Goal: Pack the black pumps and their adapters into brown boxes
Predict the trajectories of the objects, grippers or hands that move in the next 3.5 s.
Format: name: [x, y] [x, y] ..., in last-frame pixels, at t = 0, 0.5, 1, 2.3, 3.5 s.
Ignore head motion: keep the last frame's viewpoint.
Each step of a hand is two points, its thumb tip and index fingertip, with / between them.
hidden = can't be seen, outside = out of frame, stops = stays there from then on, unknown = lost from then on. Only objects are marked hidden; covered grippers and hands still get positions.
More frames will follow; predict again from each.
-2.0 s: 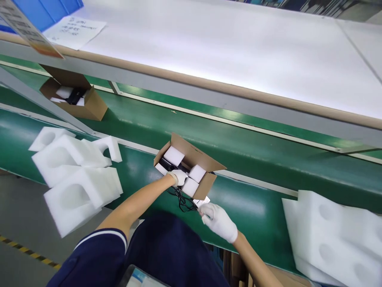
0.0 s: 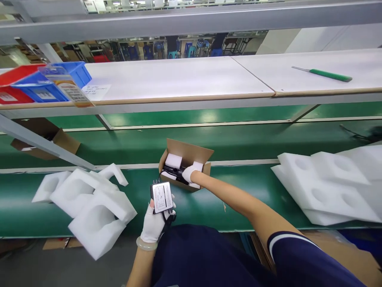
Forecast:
black power adapter with cable: [162, 197] [163, 189] [168, 181] [173, 180] [182, 169]
left hand: [153, 195]/[165, 186] [154, 186]/[167, 182] [158, 183]/[163, 173] [173, 177]/[173, 175] [180, 166]/[177, 161]

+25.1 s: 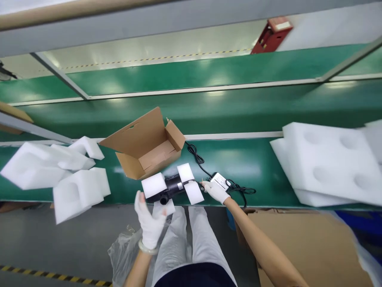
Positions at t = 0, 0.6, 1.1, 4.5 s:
black pump: [168, 189] [172, 191] [179, 191] [148, 154]
white foam end cap: [190, 183] [193, 178] [192, 181] [168, 136]
white U-shaped foam insert: [156, 191] [156, 191] [157, 191] [137, 150]
left hand: [166, 202]/[147, 189] [198, 192]/[188, 170] [197, 200]/[185, 184] [127, 157]/[126, 157]
right hand: [202, 182]/[198, 182] [197, 197]/[192, 200] unknown

